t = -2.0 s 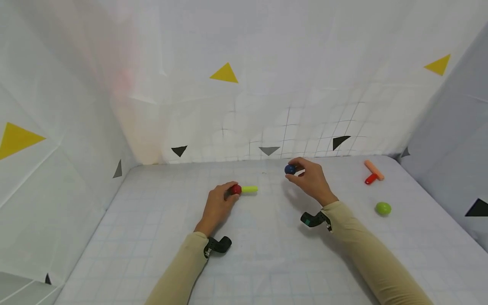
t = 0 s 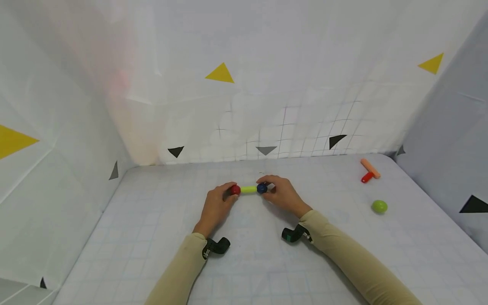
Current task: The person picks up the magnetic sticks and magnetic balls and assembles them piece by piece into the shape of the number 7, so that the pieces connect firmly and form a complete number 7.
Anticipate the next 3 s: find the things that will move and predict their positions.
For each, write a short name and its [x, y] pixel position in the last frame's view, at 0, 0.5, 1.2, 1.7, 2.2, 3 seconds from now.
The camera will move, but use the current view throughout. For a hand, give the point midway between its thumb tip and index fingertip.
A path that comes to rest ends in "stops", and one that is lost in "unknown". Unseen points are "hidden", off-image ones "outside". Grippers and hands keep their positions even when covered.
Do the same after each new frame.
right hand: [265, 189] [266, 189] [266, 188] [281, 180] [307, 170] [338, 166]

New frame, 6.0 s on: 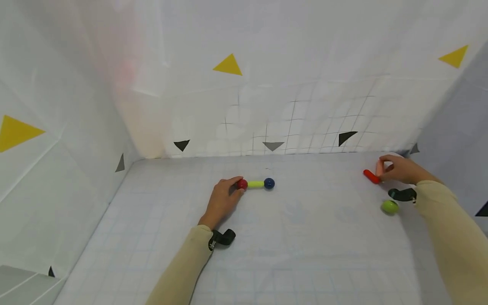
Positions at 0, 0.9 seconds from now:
right hand: [385, 171] [376, 164]

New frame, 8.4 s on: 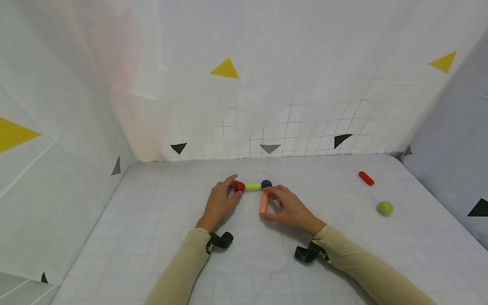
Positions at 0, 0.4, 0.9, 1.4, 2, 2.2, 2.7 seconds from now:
left hand: [245, 184] [261, 190] [268, 196] stops
right hand: [267, 204] [267, 204] [268, 203] [268, 203] [268, 203] [269, 202] [286, 195]

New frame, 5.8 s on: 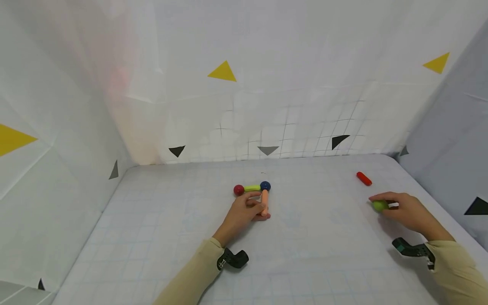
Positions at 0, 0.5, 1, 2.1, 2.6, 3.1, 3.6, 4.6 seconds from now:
green magnetic ball: [380, 205] [376, 202] [375, 200] [371, 197] [369, 196] [366, 197] [365, 198] [346, 197]
right hand: [379, 207] [377, 204] [377, 202] [374, 199] [372, 198] [368, 200] [368, 201] [349, 199]

